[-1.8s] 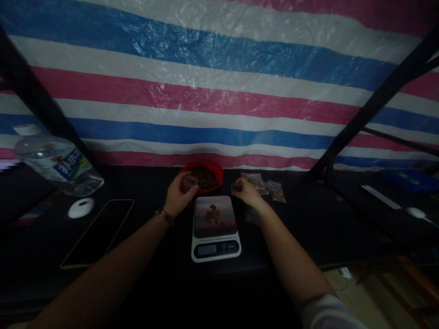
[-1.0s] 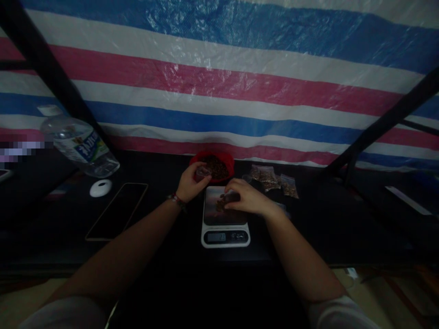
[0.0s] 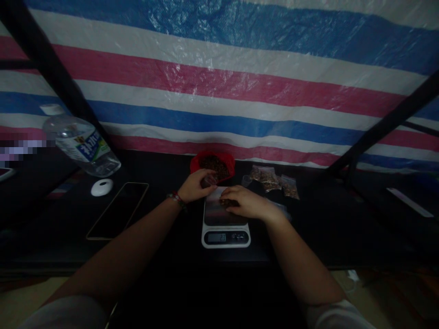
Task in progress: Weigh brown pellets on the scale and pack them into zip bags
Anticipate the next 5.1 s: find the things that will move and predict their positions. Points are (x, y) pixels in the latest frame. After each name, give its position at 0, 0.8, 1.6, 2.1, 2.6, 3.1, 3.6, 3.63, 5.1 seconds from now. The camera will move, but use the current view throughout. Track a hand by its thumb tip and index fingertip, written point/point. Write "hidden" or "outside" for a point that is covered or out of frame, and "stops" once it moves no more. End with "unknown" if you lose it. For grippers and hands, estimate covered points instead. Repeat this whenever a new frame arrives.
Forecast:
small clear zip bag: (209, 180) (216, 193) (219, 191) (219, 190) (217, 192) (216, 192) (218, 194) (218, 194) (224, 187)
portion of brown pellets: (228, 203) (231, 192) (227, 189) hidden hidden hidden hidden hidden (226, 191)
left hand: (216, 187)/(217, 174) (222, 202)/(226, 186) (226, 200)/(229, 181) (220, 195)/(223, 176) (218, 193)/(223, 176) (218, 194)/(223, 177) (224, 200)/(228, 179) (224, 199)/(229, 179) (226, 198)/(226, 195)
right hand: (229, 209)/(220, 204) (227, 194)/(222, 193) (224, 193)/(219, 188) (226, 190)/(220, 188) (225, 204)/(221, 205) (224, 205)/(219, 208) (226, 190)/(221, 189) (226, 191)/(220, 190) (233, 182)/(231, 184)

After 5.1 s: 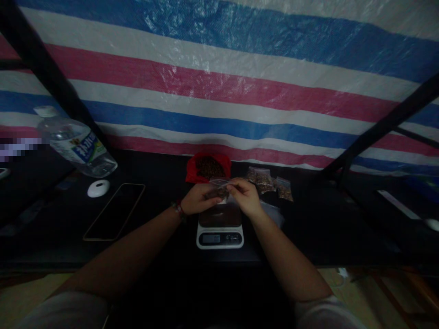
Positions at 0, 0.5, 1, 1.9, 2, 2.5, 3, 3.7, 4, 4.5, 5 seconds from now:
small clear zip bag: (219, 190) (221, 192) (223, 193) (222, 200) (222, 200) (227, 194) (269, 170) (276, 185) stops
portion of brown pellets: (221, 194) (221, 195) (223, 196) (221, 204) (221, 204) (225, 194) (263, 176) hidden hidden hidden hidden
left hand: (221, 201)/(221, 197) (215, 186)/(216, 184) (216, 186)/(216, 186) (219, 191)/(219, 192) (218, 191)/(218, 191) (218, 190)/(222, 190) (195, 174)/(204, 170) (196, 176)/(203, 174) (216, 176)/(211, 169) (219, 177)/(215, 173) (219, 175)/(219, 174)
right hand: (227, 186)/(226, 187) (228, 184)/(228, 184) (230, 184)/(229, 185) (223, 190)/(220, 193) (225, 189)/(219, 190) (233, 183)/(224, 187) (276, 164)/(270, 164) (238, 187)/(237, 177) (240, 186)/(238, 177) (240, 184)/(238, 174) (236, 184)/(236, 169)

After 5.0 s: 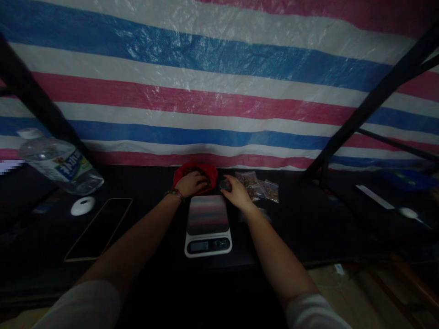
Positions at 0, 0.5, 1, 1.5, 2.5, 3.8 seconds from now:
small clear plastic cup: (226, 185) (221, 183) (214, 168) (223, 180) (209, 178) (210, 173)
right hand: (223, 190)/(222, 176) (215, 186)/(217, 180) (214, 165)/(213, 166) (222, 181)/(223, 180) (208, 180)/(209, 179) (209, 173)/(209, 175)

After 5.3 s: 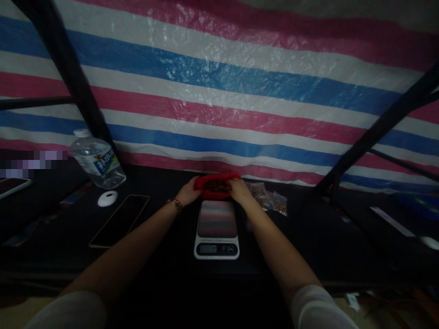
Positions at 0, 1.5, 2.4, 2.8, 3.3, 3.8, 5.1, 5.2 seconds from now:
left hand: (203, 190)/(202, 177) (209, 197)/(211, 177) (206, 187)/(205, 181) (208, 192)/(208, 180) (206, 188)/(207, 180) (207, 188)/(208, 187) (210, 189)/(213, 185) (210, 190)/(214, 187)
right hand: (231, 189)/(226, 183) (222, 193)/(217, 193) (215, 187)/(215, 178) (220, 189)/(217, 183) (217, 192)/(211, 188) (215, 192)/(212, 186) (216, 189)/(218, 176) (216, 189)/(218, 176)

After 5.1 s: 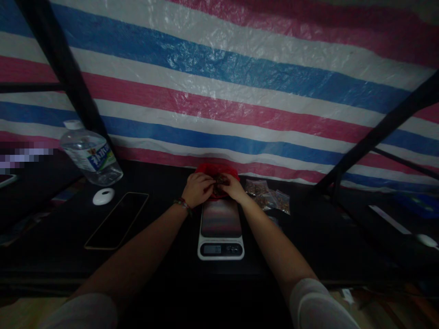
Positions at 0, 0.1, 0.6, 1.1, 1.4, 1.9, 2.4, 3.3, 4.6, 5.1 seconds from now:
small clear plastic cup: (220, 181) (220, 181) (220, 182) (222, 184) (221, 185) (226, 198) (228, 202) stops
left hand: (212, 187)/(216, 183) (213, 188)/(217, 185) (214, 189)/(218, 185) (213, 187)/(217, 182) (211, 186)/(215, 182) (208, 188)/(216, 185) (211, 185)/(215, 183) (218, 188)/(216, 183) (221, 190)/(223, 186) (219, 183)/(222, 184)
right hand: (219, 187)/(220, 174) (218, 187)/(220, 174) (218, 188)/(218, 176) (222, 190)/(223, 178) (222, 189)/(224, 176) (226, 204)/(225, 193) (235, 198)/(231, 190) (237, 182)/(236, 191) (235, 180)/(235, 189) (235, 180)/(235, 189)

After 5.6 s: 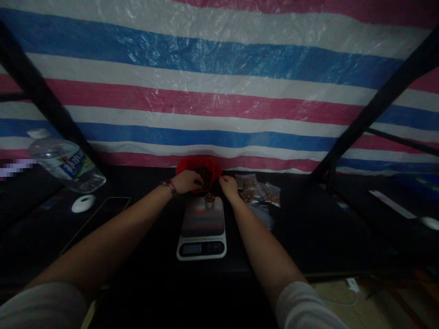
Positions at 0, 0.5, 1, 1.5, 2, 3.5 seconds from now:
portion of brown pellets: (200, 184) (198, 209) (196, 213) stops
left hand: (201, 187)/(204, 187) (200, 215)/(204, 214) (192, 205)/(195, 200) (188, 205)/(193, 202) (194, 199)/(201, 198) (182, 188)/(192, 185)
right hand: (220, 176)/(221, 186) (221, 176)/(221, 186) (221, 176)/(221, 185) (221, 176)/(222, 186) (221, 176)/(222, 185) (247, 225)/(243, 217)

